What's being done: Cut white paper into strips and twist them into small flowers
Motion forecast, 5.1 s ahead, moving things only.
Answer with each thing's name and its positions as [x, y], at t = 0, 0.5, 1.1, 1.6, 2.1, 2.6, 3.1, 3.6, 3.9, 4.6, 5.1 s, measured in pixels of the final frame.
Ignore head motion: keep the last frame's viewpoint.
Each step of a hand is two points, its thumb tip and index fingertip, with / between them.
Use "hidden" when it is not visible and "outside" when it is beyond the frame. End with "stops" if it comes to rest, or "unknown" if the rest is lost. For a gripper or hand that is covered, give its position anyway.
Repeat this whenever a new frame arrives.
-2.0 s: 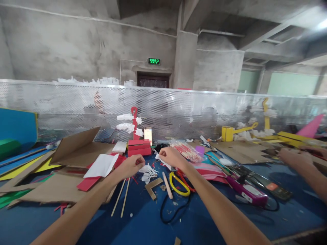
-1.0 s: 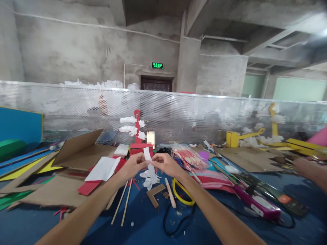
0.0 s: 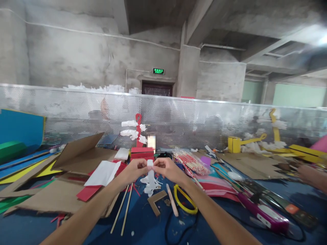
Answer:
right hand: [153, 168]/[153, 170] [154, 167]/[153, 170] [153, 168]/[152, 169] [153, 168]/[153, 170] [153, 169]/[152, 171] [153, 169]/[153, 161] [154, 167]/[152, 160] [153, 166]/[153, 161] [152, 166]/[155, 163] [152, 167]/[152, 165] [152, 167]/[151, 168]

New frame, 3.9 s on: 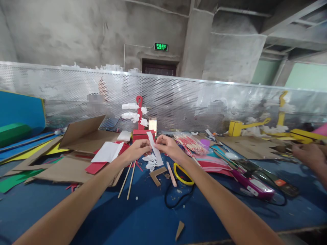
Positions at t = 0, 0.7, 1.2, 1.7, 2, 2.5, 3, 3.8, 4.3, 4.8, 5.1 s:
white paper strip: [154, 148] [154, 147] [152, 146] [153, 146] [153, 145] [153, 147] [152, 151] [150, 153] stops
left hand: [153, 148]/[152, 149] [152, 148]/[151, 150] [152, 146]/[152, 149] [152, 146]/[152, 149] [152, 146]/[151, 148] [152, 148]/[152, 150] [153, 145]/[148, 143] [152, 145]/[148, 144] [152, 144]/[148, 144] [152, 145]/[149, 144] [152, 145]/[150, 145]
right hand: [155, 146]/[157, 143] [154, 147]/[155, 145] [154, 147]/[153, 147] [154, 146]/[154, 147] [154, 146]/[154, 147] [155, 146]/[154, 148] [154, 145]/[153, 146] [154, 147]/[153, 150] stops

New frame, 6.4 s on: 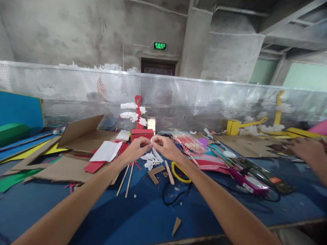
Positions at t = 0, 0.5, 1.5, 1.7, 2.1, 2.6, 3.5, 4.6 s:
right hand: [154, 144]/[153, 146] [153, 144]/[153, 146] [154, 146]/[152, 147] [154, 146]/[152, 147] [152, 148]/[153, 147] [154, 146]/[153, 137] stops

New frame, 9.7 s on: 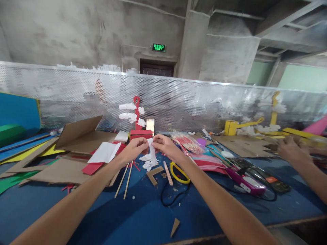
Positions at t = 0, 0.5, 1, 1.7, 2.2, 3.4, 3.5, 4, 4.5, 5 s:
white paper strip: [152, 149] [152, 150] [152, 150] [150, 147] [149, 147] [149, 143] stops
right hand: [152, 145]/[154, 142] [152, 145]/[154, 143] [151, 144]/[155, 143] [150, 147]/[150, 147] [151, 148]/[150, 148] [151, 145]/[151, 147] [151, 145]/[151, 147] [149, 148]/[152, 149] [152, 147]/[151, 146] [153, 143]/[153, 145]

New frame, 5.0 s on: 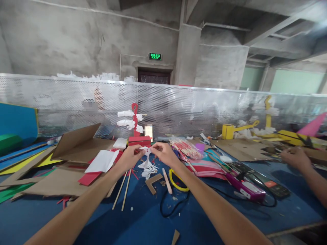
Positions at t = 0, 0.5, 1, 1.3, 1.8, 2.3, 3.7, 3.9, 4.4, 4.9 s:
white paper strip: [147, 151] [147, 149] [145, 152] [134, 151] [132, 156] [136, 163] [142, 158] [142, 158] [145, 159] [147, 162]
thin white paper strip: hidden hidden hidden [154, 146] [165, 157] [166, 170] [166, 170] [166, 170] hidden hidden
left hand: [146, 151]/[146, 154] [147, 151]/[145, 154] [137, 152]/[137, 152] [131, 148]/[130, 150] [137, 152]/[136, 152] [141, 157]/[140, 159] [139, 156]/[140, 157] [139, 156]/[140, 156] [144, 160]/[142, 164] [145, 163]/[142, 167]
right hand: [151, 149]/[151, 152] [150, 151]/[151, 153] [153, 152]/[154, 153] [160, 146]/[161, 147] [160, 153]/[159, 153] [161, 158]/[162, 153] [148, 157]/[147, 156] [147, 158]/[146, 157] [144, 161]/[144, 158] [146, 164]/[142, 163]

